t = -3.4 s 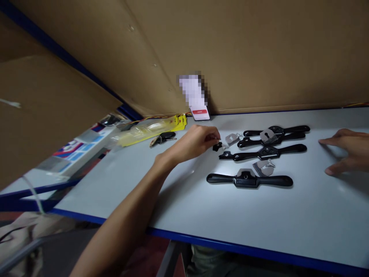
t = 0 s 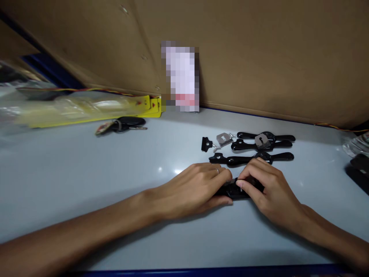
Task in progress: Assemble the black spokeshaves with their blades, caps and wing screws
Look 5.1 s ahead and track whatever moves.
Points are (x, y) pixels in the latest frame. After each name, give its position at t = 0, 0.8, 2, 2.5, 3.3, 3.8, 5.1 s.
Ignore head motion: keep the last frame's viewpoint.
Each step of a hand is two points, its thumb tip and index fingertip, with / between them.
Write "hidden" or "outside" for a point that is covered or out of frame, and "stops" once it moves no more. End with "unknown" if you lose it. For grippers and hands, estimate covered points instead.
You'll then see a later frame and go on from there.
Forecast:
right hand: (240, 178)/(243, 187) (240, 177)/(243, 186) (239, 176)/(237, 183) (239, 180)/(237, 184) (240, 178)/(244, 191) (237, 183)/(236, 188) (240, 177)/(240, 187)

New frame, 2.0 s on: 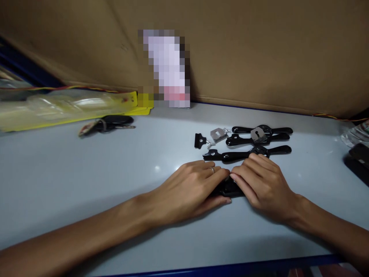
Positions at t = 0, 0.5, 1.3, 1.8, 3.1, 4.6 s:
right hand: (234, 173)/(233, 180) (234, 177)/(232, 181) (236, 175)/(241, 187) (233, 180)/(232, 185) (235, 174)/(236, 184) (274, 152)/(262, 165)

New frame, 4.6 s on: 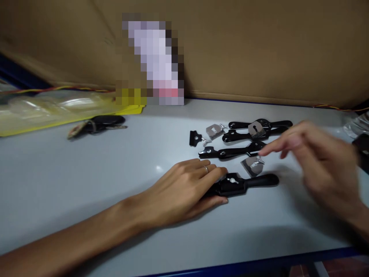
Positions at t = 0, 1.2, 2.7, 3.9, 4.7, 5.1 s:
left hand: (227, 194)/(225, 177) (230, 196)/(216, 189) stops
right hand: (273, 146)/(260, 160) (251, 167)/(246, 182) (242, 181)/(238, 200) (242, 170)/(240, 184) (244, 178)/(235, 189) (244, 178)/(238, 191)

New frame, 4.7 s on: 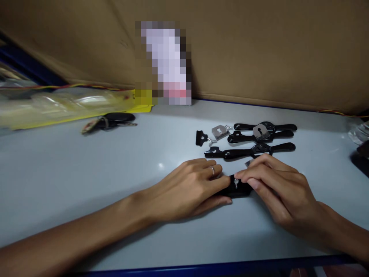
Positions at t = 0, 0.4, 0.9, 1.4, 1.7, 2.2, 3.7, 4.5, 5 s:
black spokeshave body: (236, 188) (236, 188) (237, 189) (237, 189) (235, 188) (233, 190) (189, 122) (202, 119) (202, 119)
black spokeshave cap: (236, 185) (236, 185) (236, 186) (237, 186) (236, 185) hidden (189, 120) (202, 117) (202, 117)
silver wing screw: (236, 182) (236, 182) (237, 183) (238, 184) (237, 183) hidden (189, 116) (201, 113) (201, 113)
black spokeshave body: (261, 151) (261, 151) (261, 151) (261, 151) (261, 151) (261, 151) (261, 151) (259, 151) (249, 165)
left hand: (232, 197)/(220, 191) (232, 197)/(219, 191) (231, 196)/(220, 193) (234, 200)/(220, 192) (234, 199)/(220, 192) (233, 196)/(222, 195) (190, 128)/(175, 134) (196, 132)/(203, 124) (220, 175)/(228, 161)
right hand: (249, 178)/(240, 189) (249, 178)/(242, 191) (249, 171)/(244, 187) (249, 169)/(245, 183) (235, 184)/(245, 186) (236, 178)/(242, 189) (266, 157)/(260, 157) (285, 150)/(273, 147) (277, 165)/(264, 167)

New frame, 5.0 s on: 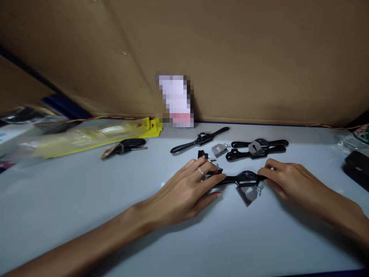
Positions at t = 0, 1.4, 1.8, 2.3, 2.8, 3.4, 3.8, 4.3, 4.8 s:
black spokeshave body: (247, 179) (236, 183) (236, 185) (240, 200) stops
grey slotted blade: (248, 195) (271, 191) (271, 186) (242, 188) (240, 194) stops
silver wing screw: (260, 189) (260, 189) (260, 189) (260, 189) (260, 189) (260, 189) (260, 189) (280, 215) (249, 190)
left hand: (220, 190)/(227, 177) (216, 187)/(222, 184) (216, 188)/(222, 186) (212, 196)/(224, 193) (213, 197)/(224, 195) (216, 199)/(224, 196) (219, 202)/(227, 194) (220, 201)/(228, 194) (222, 199)/(225, 190)
right hand: (273, 178)/(261, 181) (277, 193)/(276, 189) (275, 185)/(274, 185) (245, 183)/(247, 188) (243, 187)/(243, 192) (245, 182)/(246, 188) (296, 211)/(290, 219) (298, 218)/(289, 230) (256, 186)/(261, 198)

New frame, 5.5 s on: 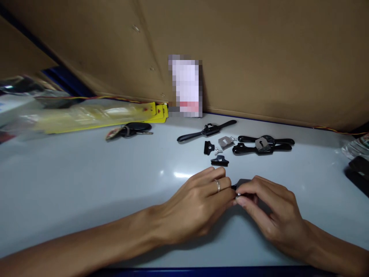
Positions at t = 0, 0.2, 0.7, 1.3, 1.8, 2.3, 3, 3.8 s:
silver wing screw: (238, 195) (240, 196) (245, 183) (242, 183) (257, 166) (258, 169) (258, 174) (250, 180)
black spokeshave cap: (220, 161) (220, 161) (220, 161) (220, 161) (220, 161) (219, 161) (246, 189) (246, 189)
left hand: (235, 195)/(228, 209) (235, 195)/(231, 199) (231, 197)/(222, 188) (230, 196)/(221, 192) (229, 194)/(221, 191) (229, 195)/(222, 189) (229, 194)/(220, 192) (228, 193)/(219, 193)
right hand: (239, 197)/(238, 204) (244, 190)/(244, 199) (245, 180)/(247, 189) (244, 180)/(245, 190) (259, 163)/(259, 167) (223, 161)/(223, 160) (263, 160)/(262, 167) (250, 175)/(249, 182)

